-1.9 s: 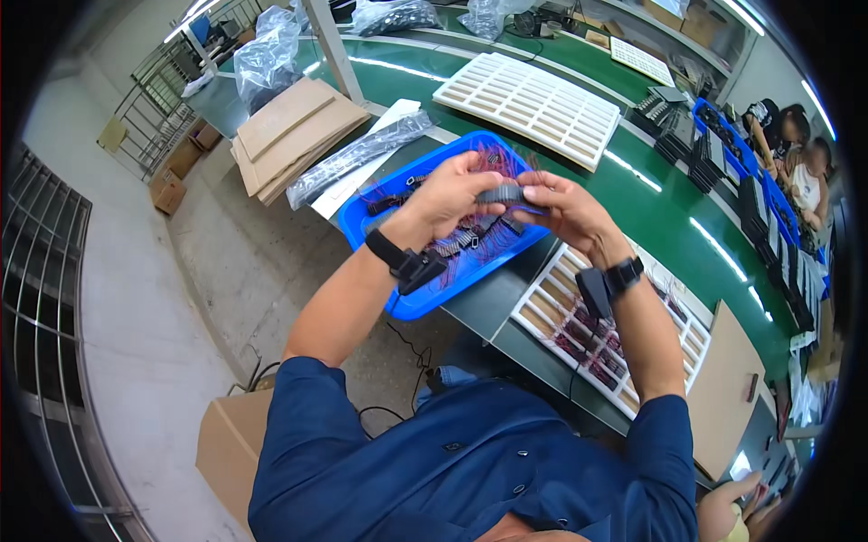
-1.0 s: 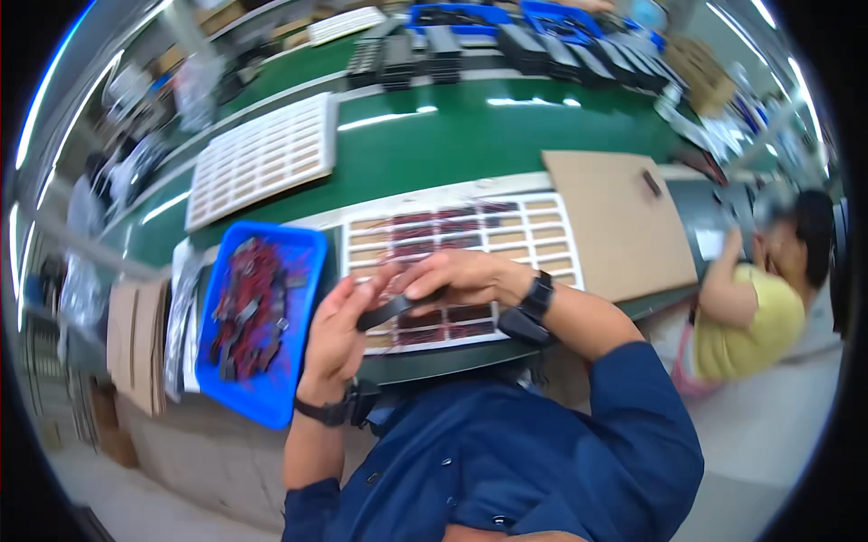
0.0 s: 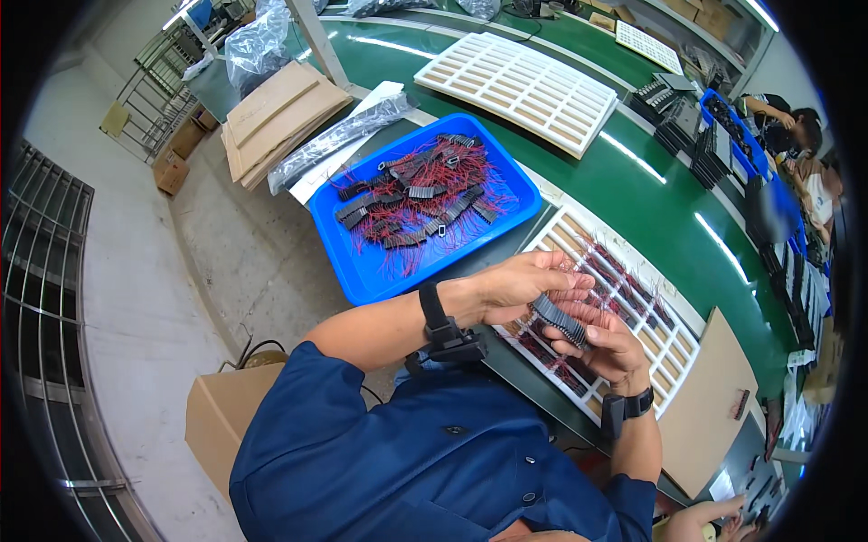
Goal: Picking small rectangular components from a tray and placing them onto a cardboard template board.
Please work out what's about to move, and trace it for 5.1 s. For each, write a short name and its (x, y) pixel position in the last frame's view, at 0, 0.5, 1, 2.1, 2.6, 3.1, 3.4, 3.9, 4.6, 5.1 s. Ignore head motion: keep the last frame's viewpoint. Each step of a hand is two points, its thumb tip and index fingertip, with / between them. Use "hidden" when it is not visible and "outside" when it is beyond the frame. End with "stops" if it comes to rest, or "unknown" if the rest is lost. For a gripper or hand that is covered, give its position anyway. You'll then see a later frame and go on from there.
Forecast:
long strip of black components with red wires: (559, 318) (558, 332) (535, 340) (307, 213) (275, 175) (330, 155) (404, 162) (312, 156) (270, 121) (270, 121)
large cardboard template board: (292, 123) (292, 123) (292, 123) (290, 125) (272, 96) (224, 61) (262, 81) (312, 127) stops
left hand: (578, 275)/(582, 274) (576, 281)/(575, 270) (548, 284)/(536, 257) (270, 176)/(257, 167) (225, 136)/(228, 130) (153, 93)/(161, 88) (189, 151)/(197, 134) (255, 211)/(253, 203) (252, 177)/(259, 179) (267, 177)/(269, 181)
right hand: (587, 328)/(560, 305) (588, 326)/(546, 302) (572, 334)/(526, 308) (335, 195)/(333, 209) (302, 157)/(306, 171) (367, 128)/(355, 149) (435, 141)/(420, 158) (320, 139)/(317, 154) (337, 93)/(354, 103) (468, 261)/(475, 268)

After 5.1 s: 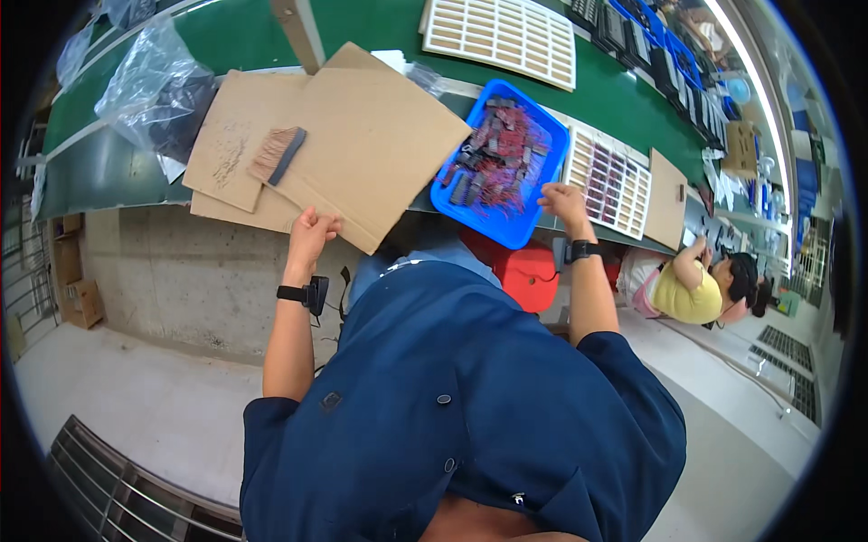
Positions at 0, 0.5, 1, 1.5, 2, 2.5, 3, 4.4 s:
short strip of black components with red wires: hidden hidden (501, 132) (429, 152) (370, 176) (348, 178) (357, 176) (327, 179)
left hand: (333, 211)/(333, 213) (443, 173)/(441, 161) (500, 148)/(496, 125) (425, 138)/(390, 118) (362, 167)/(361, 157) (312, 194)/(310, 177) (358, 198)/(352, 180) (321, 182)/(316, 182)
right hand: (545, 186)/(543, 186) (507, 162)/(511, 151) (505, 138)/(503, 140) (437, 130)/(437, 137) (372, 164)/(379, 168) (384, 171)/(380, 158) (374, 158)/(368, 148) (338, 168)/(341, 167)

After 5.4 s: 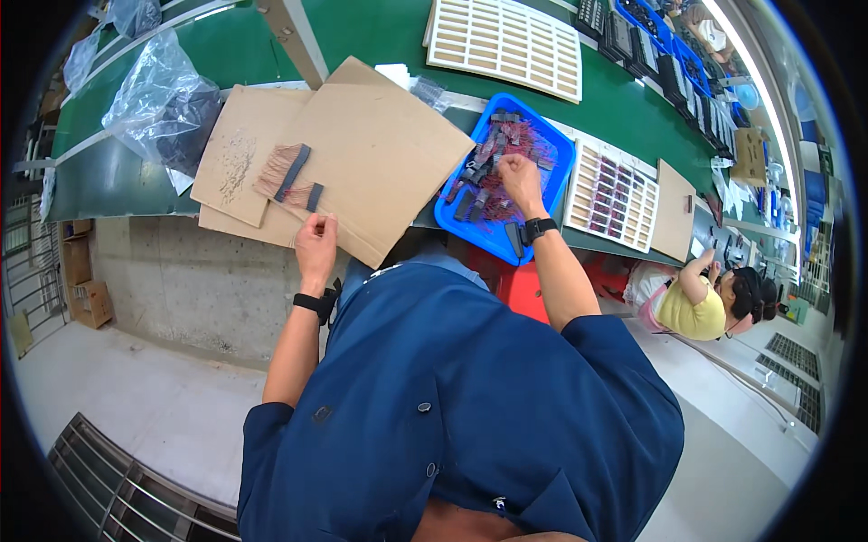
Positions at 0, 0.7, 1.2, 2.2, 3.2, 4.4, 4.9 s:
short strip of black components with red wires: hidden (482, 151) (464, 145) (339, 164) stops
short strip of black components with red wires: hidden hidden hidden hidden (497, 120) (495, 135) (489, 141)
left hand: (331, 214)/(331, 225) (440, 187)/(434, 188) (461, 161)/(453, 143) (348, 198)/(346, 195) (494, 131)/(491, 128) (493, 131)/(482, 123) (479, 135)/(475, 130)
right hand: (501, 161)/(499, 160) (488, 150)/(489, 146) (477, 145)/(478, 143) (481, 102)/(481, 98) (506, 120)/(502, 115) (500, 134)/(503, 147) (496, 138)/(502, 150)

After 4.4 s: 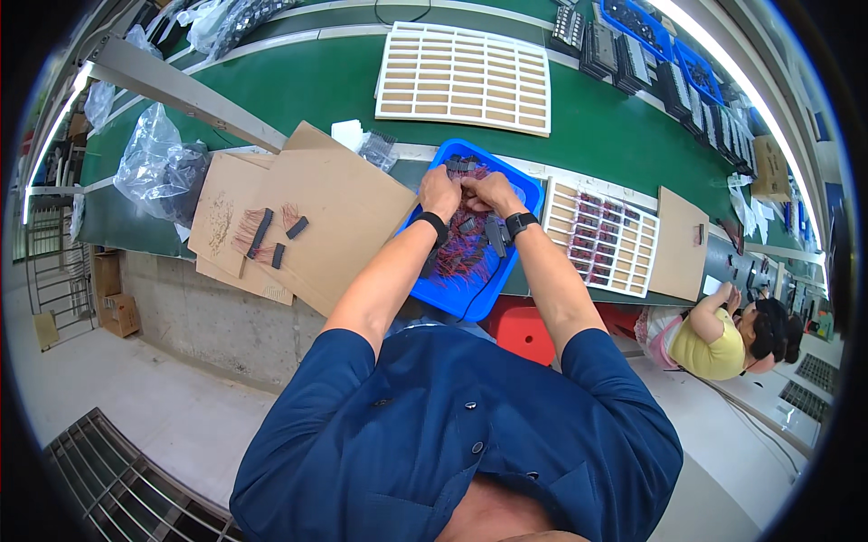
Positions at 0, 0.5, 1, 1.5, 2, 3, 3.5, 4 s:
short strip of black components with red wires: (458, 182) (450, 189) (460, 165) (393, 193) (317, 168) stops
left hand: (453, 179)/(444, 171) (437, 185)/(436, 179) (434, 181)/(435, 178) (390, 229)/(388, 222) (302, 275)/(305, 276) (301, 294)/(303, 296) (389, 219)/(389, 221) (452, 184)/(456, 174)
right hand: (463, 180)/(468, 193) (456, 185)/(464, 198) (466, 154)/(472, 165) (401, 173)/(402, 183) (253, 244)/(247, 249) (395, 160)/(399, 151) (481, 186)/(485, 188) (465, 188)/(471, 191)

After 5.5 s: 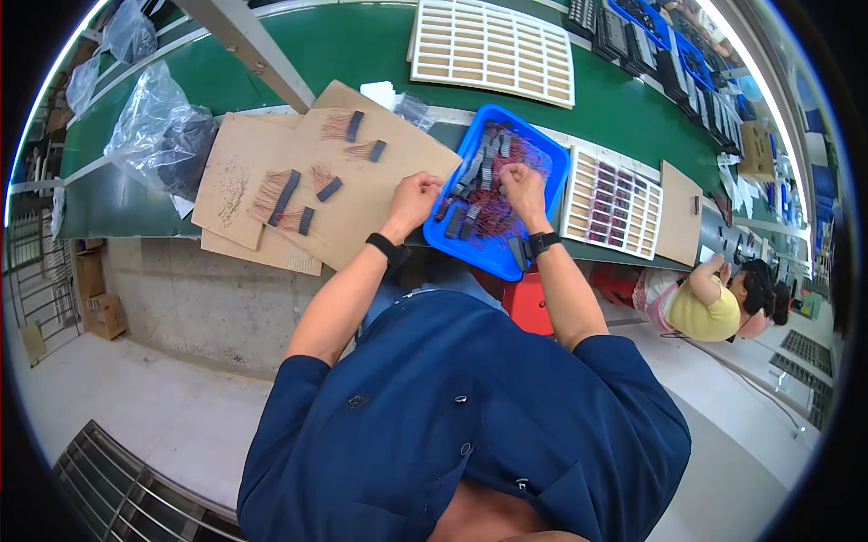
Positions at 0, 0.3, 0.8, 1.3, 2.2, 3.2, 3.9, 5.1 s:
long strip of black components with red wires: hidden (484, 170) (478, 174) (474, 186) (470, 190) (402, 173) (379, 190) (379, 190)
left hand: (433, 186)/(437, 183) (471, 167)/(480, 159) (476, 159)/(486, 151) (479, 167)/(488, 149) (469, 184)/(470, 169) (372, 183)/(362, 162) (389, 227)/(387, 227) (442, 200)/(442, 200)
right hand: (501, 171)/(502, 170) (509, 167)/(507, 168) (480, 193)/(472, 194) (479, 201)/(473, 203) (477, 203)/(482, 208) (412, 190)/(417, 175) (485, 212)/(482, 213) (528, 160)/(526, 159)

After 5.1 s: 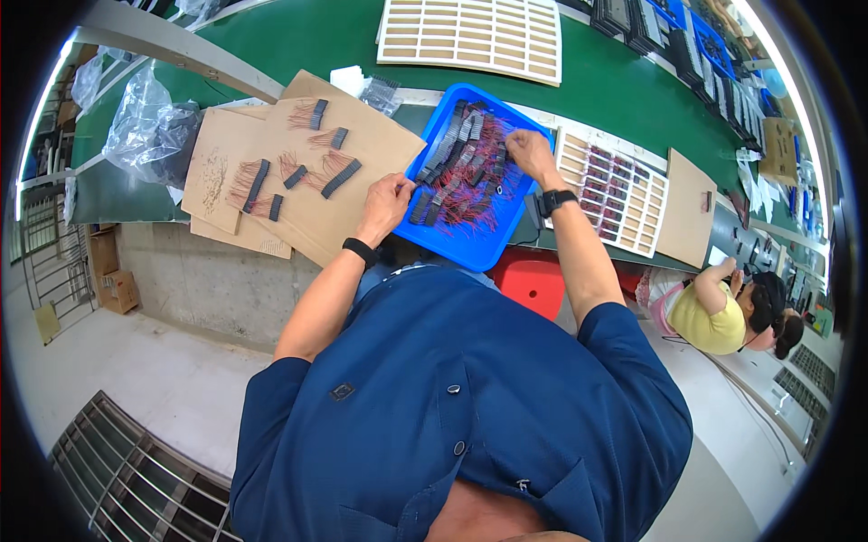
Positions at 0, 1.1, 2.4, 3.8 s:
left hand: (408, 186)/(409, 186) (415, 197)/(416, 195) (329, 214)/(329, 215) (435, 201)/(434, 188)
right hand: (507, 142)/(508, 140) (463, 199)/(462, 188) (525, 171)/(522, 172) (446, 174)/(456, 174)

